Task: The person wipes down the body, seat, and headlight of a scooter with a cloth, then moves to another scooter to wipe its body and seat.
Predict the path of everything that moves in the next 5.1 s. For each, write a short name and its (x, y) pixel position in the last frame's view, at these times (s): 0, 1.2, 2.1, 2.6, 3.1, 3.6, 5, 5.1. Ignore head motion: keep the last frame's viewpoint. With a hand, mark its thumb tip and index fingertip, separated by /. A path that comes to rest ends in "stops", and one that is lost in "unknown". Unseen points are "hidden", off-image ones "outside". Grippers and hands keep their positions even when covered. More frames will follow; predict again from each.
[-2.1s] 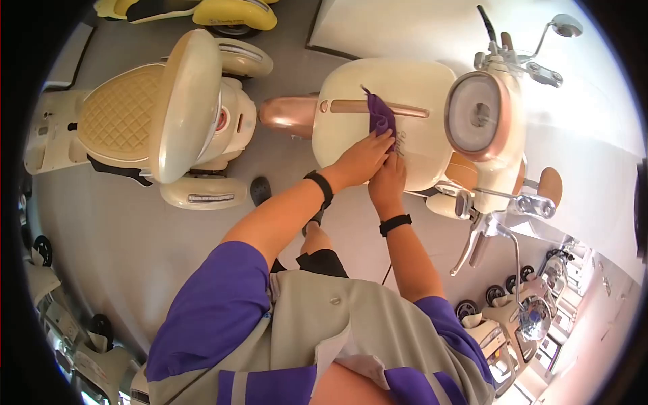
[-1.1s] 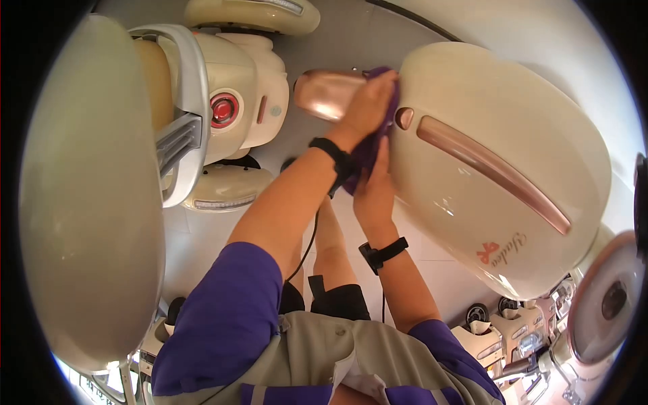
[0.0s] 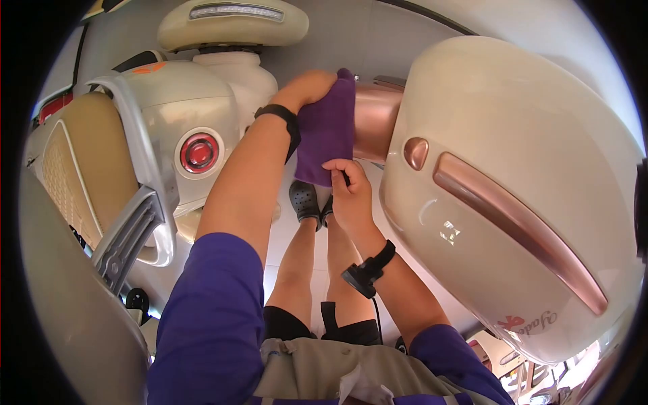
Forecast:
purple cleaning cloth: (328, 128) (353, 145) (372, 195) (402, 223) (557, 307) (609, 284) (445, 69) (474, 59)
left hand: (337, 77)/(334, 83) (384, 143)/(399, 120) (358, 157)/(377, 157) (400, 214)/(390, 179) (548, 319)/(582, 305) unknown
right hand: (333, 170)/(326, 166) (339, 206)/(332, 203) (379, 248)/(366, 245) (402, 296)/(395, 293) (478, 354)/(480, 351) (494, 358)/(495, 359) (471, 146)/(467, 136) (496, 204)/(493, 195)

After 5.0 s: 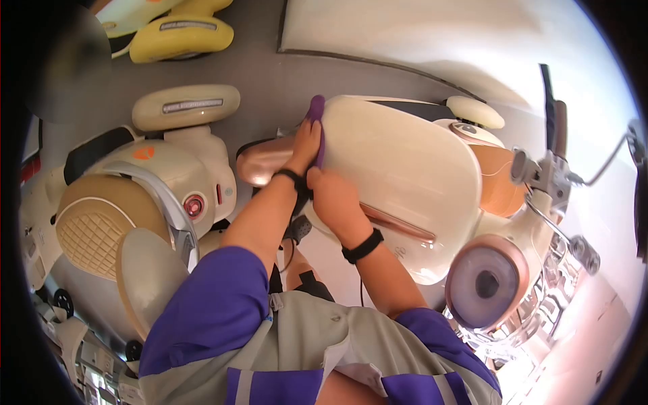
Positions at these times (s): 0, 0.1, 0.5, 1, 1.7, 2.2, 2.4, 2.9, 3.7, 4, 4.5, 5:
purple cleaning cloth: (317, 140) (325, 137) (424, 205) (485, 356) (490, 335) (509, 305) (486, 305) (478, 348) (510, 365) (529, 372) stops
left hand: (317, 121)/(317, 120) (329, 129)/(324, 120) (412, 165)/(421, 155) (483, 336)/(512, 330) (481, 317)/(515, 318) (524, 268)/(523, 239) (507, 235)/(491, 213) (492, 308)/(487, 291) (496, 347)/(515, 354) (509, 365)/(532, 369) (521, 365)/(536, 373) (518, 360)/(535, 366)
right hand: (318, 187)/(316, 184) (324, 207)/(321, 205) (385, 288)/(380, 289) (457, 381)/(454, 386) (443, 373)/(442, 377) (463, 358)/(462, 362) (466, 365)/(465, 367) (477, 377)/(477, 378) (499, 375)/(511, 377) (509, 379)/(518, 381) (518, 371)/(528, 375) (522, 372)/(533, 375)

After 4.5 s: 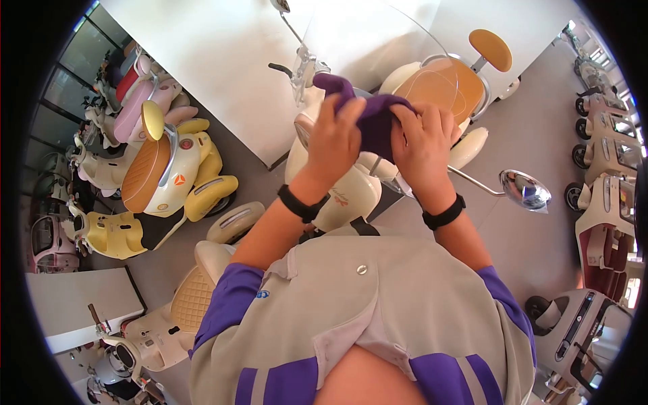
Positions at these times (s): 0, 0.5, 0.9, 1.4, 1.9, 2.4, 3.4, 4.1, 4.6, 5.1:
purple cleaning cloth: (369, 117) (367, 115) (365, 124) (373, 128) (383, 126) (395, 139) (398, 141) (338, 82) (357, 47) (328, 36)
left hand: (354, 121)/(361, 100) (372, 124)/(381, 100) (377, 138)/(384, 114) (381, 139)/(388, 112) (386, 142)/(392, 110) (401, 150)/(412, 121) (408, 153)/(419, 127) (354, 97)/(349, 66) (375, 60)/(371, 27) (345, 41)/(339, 15)
right hand: (403, 125)/(395, 108) (404, 118)/(397, 100) (405, 133)/(396, 117) (407, 135)/(403, 117) (407, 147)/(405, 129) (421, 157)/(417, 146) (421, 167)/(418, 147) (365, 115)/(358, 87) (381, 86)/(380, 53) (349, 55)/(346, 30)

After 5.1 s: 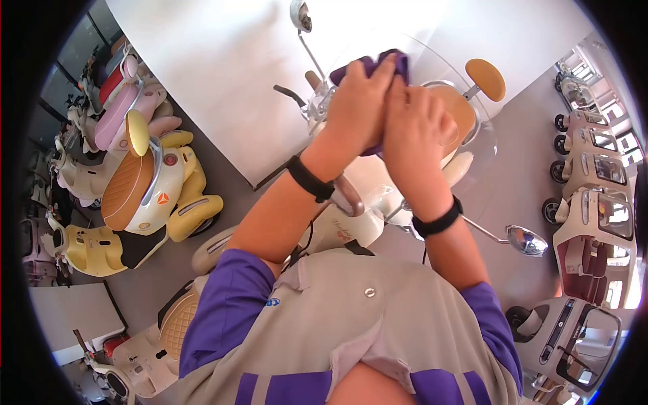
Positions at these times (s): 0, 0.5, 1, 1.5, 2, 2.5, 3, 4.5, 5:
purple cleaning cloth: (377, 85) (356, 83) (321, 114) (306, 117) (367, 32) (331, 95) (376, 62) (332, 108) (400, 90)
left hand: (394, 93)/(392, 62) (371, 91)/(370, 61) (332, 112)/(329, 91) (312, 90)/(318, 90) (381, 4)/(398, 9) (332, 87)/(337, 61) (347, 120)/(338, 99) (312, 128)/(308, 122) (358, 136)/(355, 119)
right hand: (398, 112)/(401, 84) (377, 114)/(370, 87) (339, 122)/(336, 117) (311, 150)/(328, 138) (329, 81)/(358, 52) (353, 112)/(344, 84) outside (313, 102)/(335, 82) (391, 54)/(420, 60)

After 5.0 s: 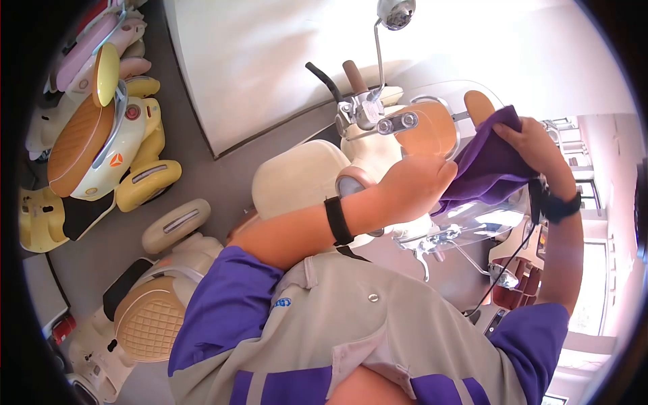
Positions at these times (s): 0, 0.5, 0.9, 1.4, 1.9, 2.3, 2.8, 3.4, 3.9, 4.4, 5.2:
purple cleaning cloth: (490, 164) (474, 212) (471, 219) (443, 247) (464, 246) (433, 255) (383, 247) (232, 353) (199, 343) (204, 343) (182, 287)
left hand: (438, 185)/(448, 173) (408, 210)/(423, 198) (433, 192)/(441, 186) (432, 235)/(444, 227) (436, 236)/(433, 227) (412, 246)/(410, 239) (367, 242)/(365, 232) (220, 381)/(210, 378) (218, 350)/(197, 349) (226, 353)/(201, 349) (185, 292)/(167, 281)
right hand: (494, 126)/(502, 135) (506, 190)/(513, 191) (507, 212)/(503, 206) (456, 240)/(452, 233) (483, 257)/(501, 249) (459, 250)/(461, 244) (404, 241)/(400, 230) (226, 328)/(217, 314) (208, 346)/(191, 337) (223, 347)/(203, 337) (179, 278)/(180, 279)

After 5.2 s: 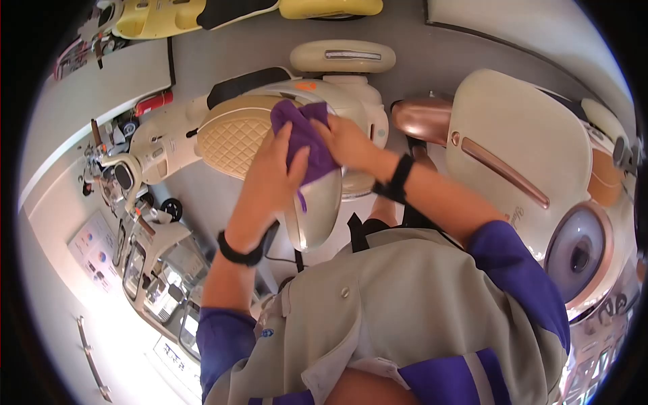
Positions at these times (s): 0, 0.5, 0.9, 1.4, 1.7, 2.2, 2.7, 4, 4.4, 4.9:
purple cleaning cloth: (306, 140) (301, 175) (301, 187) (286, 240) (320, 239) (326, 231) (316, 195) (323, 186) (294, 191) (327, 191)
left hand: (306, 153)/(288, 123) (303, 199)/(282, 173) (303, 226)/(276, 209) (298, 247)/(281, 233) (305, 254)/(295, 252) (316, 233)/(309, 232) (311, 202)/(305, 199) (327, 194)/(317, 194) (289, 191)/(282, 194) (325, 195)/(320, 193)
right hand: (311, 126)/(312, 124) (317, 178)/(310, 150) (315, 154)/(315, 138) (282, 244)/(270, 228) (340, 229)/(329, 208) (333, 232)/(335, 212) (328, 197)/(325, 190) (323, 184)/(326, 174) (306, 194)/(302, 193) (329, 188)/(322, 186)

